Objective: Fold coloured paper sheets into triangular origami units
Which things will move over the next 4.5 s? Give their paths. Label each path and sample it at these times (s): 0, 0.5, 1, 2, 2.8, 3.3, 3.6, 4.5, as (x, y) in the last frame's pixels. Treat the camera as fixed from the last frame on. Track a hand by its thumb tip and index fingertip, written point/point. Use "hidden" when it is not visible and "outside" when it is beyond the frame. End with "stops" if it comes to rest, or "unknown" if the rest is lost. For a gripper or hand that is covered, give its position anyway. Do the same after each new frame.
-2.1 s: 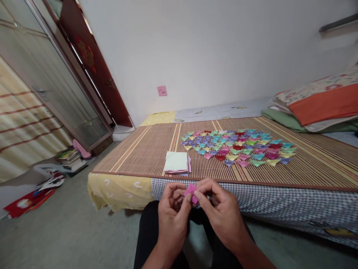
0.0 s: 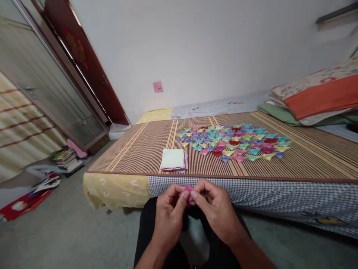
bright pink folded origami paper: (189, 194) (199, 205) (208, 189) (207, 196) (202, 187) (201, 187) (201, 188) (202, 195)
left hand: (191, 190)/(191, 198) (207, 205)/(199, 208) (208, 187)/(205, 190) (218, 196)/(212, 203) (211, 188)/(208, 192) (208, 189)/(212, 195) (201, 184)/(208, 192) (208, 188)/(208, 200)
right hand: (192, 190)/(195, 201) (203, 198)/(208, 206) (206, 193)/(214, 204) (214, 190)/(210, 199) (209, 185)/(208, 191) (212, 190)/(202, 191) (212, 191)/(200, 191) (208, 189)/(203, 192)

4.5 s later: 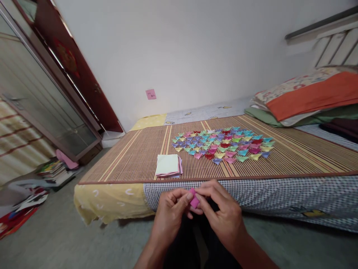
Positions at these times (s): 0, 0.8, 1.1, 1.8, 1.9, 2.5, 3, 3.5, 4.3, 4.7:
bright pink folded origami paper: (194, 199) (188, 194) (188, 195) (187, 192) (187, 194) (190, 193) (191, 192) (191, 196) (193, 194) (195, 197)
left hand: (198, 192)/(200, 203) (191, 192)/(195, 198) (195, 198)/(196, 201) (188, 193)/(190, 197) (188, 194)/(190, 199) (190, 195)/(192, 201) (192, 194)/(194, 203) (190, 196)/(191, 211) (189, 192)/(191, 202) (194, 195)/(194, 197)
right hand: (199, 193)/(194, 196) (195, 196)/(193, 205) (195, 194)/(193, 202) (190, 195)/(192, 200) (191, 194)/(193, 203) (194, 192)/(195, 205) (195, 191)/(198, 203) (195, 197)/(197, 210) (195, 193)/(199, 209) (198, 196)/(202, 209)

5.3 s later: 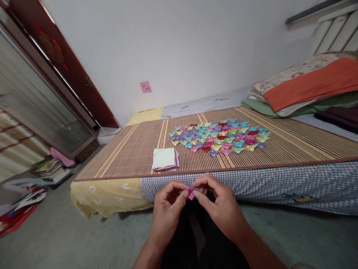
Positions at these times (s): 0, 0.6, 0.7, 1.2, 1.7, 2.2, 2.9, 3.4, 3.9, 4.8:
left hand: (190, 189)/(189, 191) (190, 192)/(191, 197) (190, 192)/(190, 196) (188, 192)/(191, 197) (186, 189)/(187, 192) (190, 190)/(190, 193) (194, 195)/(192, 197) (191, 199)/(194, 200) (188, 195)/(191, 196) (190, 187)/(186, 184)
right hand: (194, 190)/(194, 191) (197, 191)/(196, 201) (198, 191)/(197, 199) (199, 189)/(199, 197) (204, 185)/(199, 190) (199, 190)/(195, 194) (199, 195)/(197, 199) (202, 192)/(202, 197) (198, 190)/(196, 194) (196, 184)/(195, 192)

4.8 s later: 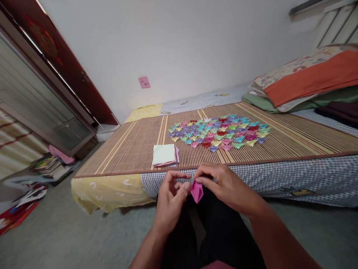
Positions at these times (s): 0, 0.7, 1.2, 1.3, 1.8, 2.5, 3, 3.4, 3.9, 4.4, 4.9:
bright pink folded origami paper: (197, 191) (186, 184) (190, 189) (190, 189) (189, 193) (188, 186) (190, 187) (189, 188) (191, 189) (190, 192) (189, 189)
left hand: (191, 182)/(187, 179) (186, 181)/(181, 172) (188, 186)/(190, 191) (189, 186)/(191, 192) (188, 187)/(190, 194) (185, 186)/(189, 191) (186, 186)/(191, 191) (187, 185)/(190, 192) (190, 185)/(193, 190) (195, 193)/(194, 194) (189, 190)/(192, 193)
right hand: (197, 178)/(196, 186) (193, 187)/(194, 195) (196, 184)/(195, 194) (196, 184)/(194, 194) (192, 185)/(190, 192) (201, 183)/(195, 187) (202, 185)/(193, 192) (199, 188)/(195, 195) (200, 187)/(198, 195) (202, 190)/(195, 199) (204, 188)/(198, 197)

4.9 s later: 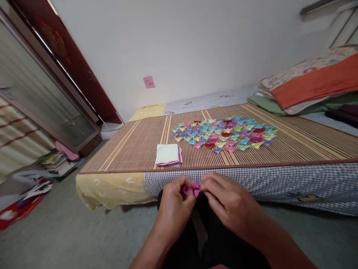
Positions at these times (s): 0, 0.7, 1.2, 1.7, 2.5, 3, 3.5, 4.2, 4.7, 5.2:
left hand: (193, 190)/(196, 193) (194, 188)/(198, 190) (195, 191)/(198, 194) (191, 187)/(196, 193) (200, 186)/(199, 185) (196, 182)/(199, 184) (201, 186)/(200, 186) (187, 173)/(202, 174) (194, 176)/(207, 177) (194, 176)/(206, 180)
right hand: (208, 189)/(202, 198) (206, 190)/(202, 197) (206, 192)/(199, 201) (211, 189)/(204, 197) (207, 187)/(206, 195) (204, 185)/(204, 194) (202, 190)/(205, 199) (200, 188)/(200, 197) (203, 183)/(199, 190) (207, 190)/(203, 197)

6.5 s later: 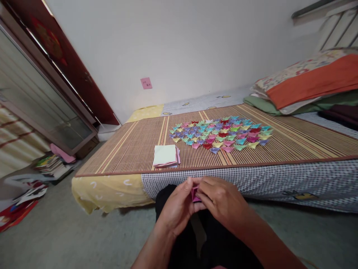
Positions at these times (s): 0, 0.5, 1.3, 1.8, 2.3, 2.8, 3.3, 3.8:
bright pink folded origami paper: (195, 194) (197, 198) (197, 182) (193, 189) (191, 186) (189, 189) (188, 185) (189, 144)
left hand: (193, 177)/(207, 182) (195, 179)/(207, 184) (201, 184)/(204, 177) (188, 176)/(196, 174) (184, 175)/(191, 169) (182, 177)/(188, 174) (182, 174)/(189, 173) (179, 182)/(177, 180)
right hand: (200, 189)/(198, 198) (200, 189)/(197, 193) (202, 183)/(206, 192) (211, 174)/(210, 181) (197, 186)/(197, 192) (197, 194)/(193, 195) (200, 189)/(195, 195) (196, 148)/(194, 152)

